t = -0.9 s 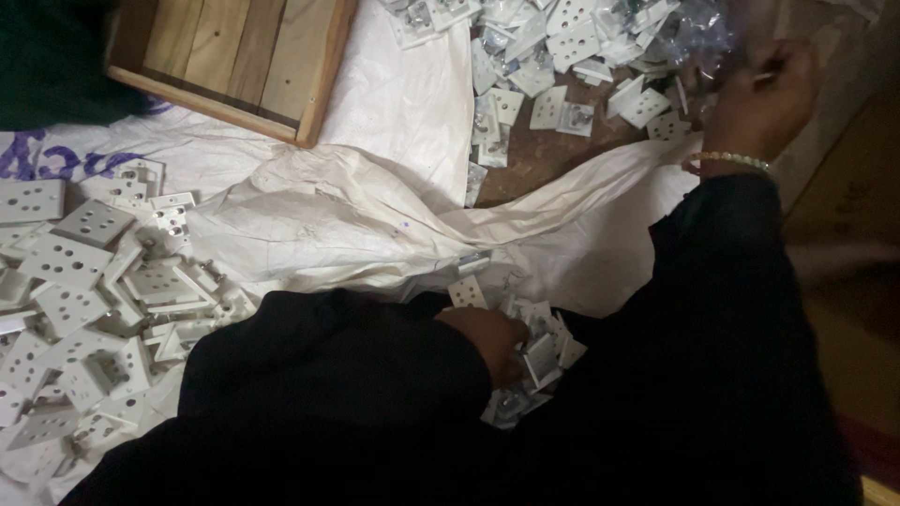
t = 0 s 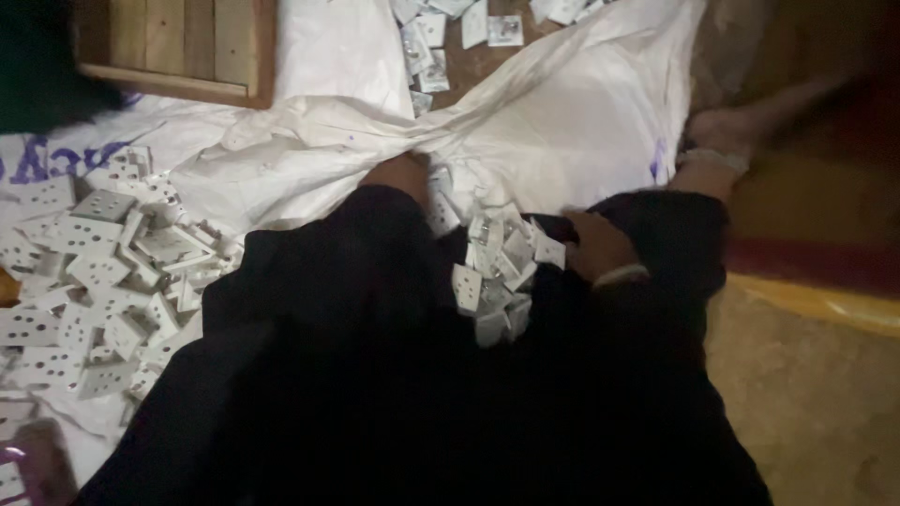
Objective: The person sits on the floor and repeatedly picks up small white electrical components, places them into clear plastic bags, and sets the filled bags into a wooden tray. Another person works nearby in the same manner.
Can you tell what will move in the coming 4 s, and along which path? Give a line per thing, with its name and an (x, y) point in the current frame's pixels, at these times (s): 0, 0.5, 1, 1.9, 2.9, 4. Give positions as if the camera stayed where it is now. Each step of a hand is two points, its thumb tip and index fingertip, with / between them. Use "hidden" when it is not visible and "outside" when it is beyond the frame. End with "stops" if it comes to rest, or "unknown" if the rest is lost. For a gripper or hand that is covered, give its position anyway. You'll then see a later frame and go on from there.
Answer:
bunch of white socket plates: (496, 264) (478, 253) (472, 263) (456, 310) (464, 322) (474, 329)
small white socket plate: hidden hidden hidden (473, 209) (502, 213) (473, 165)
left hand: (425, 159)/(418, 159) (431, 210)/(442, 172) (453, 228)/(472, 205) (480, 207)/(449, 139) (469, 228)/(466, 207) (477, 198)/(479, 161)
right hand: (566, 239)/(562, 208) (531, 212)/(536, 203) (497, 215)/(483, 215) (493, 318)/(486, 309) (505, 332)/(497, 323) (511, 321)/(501, 317)

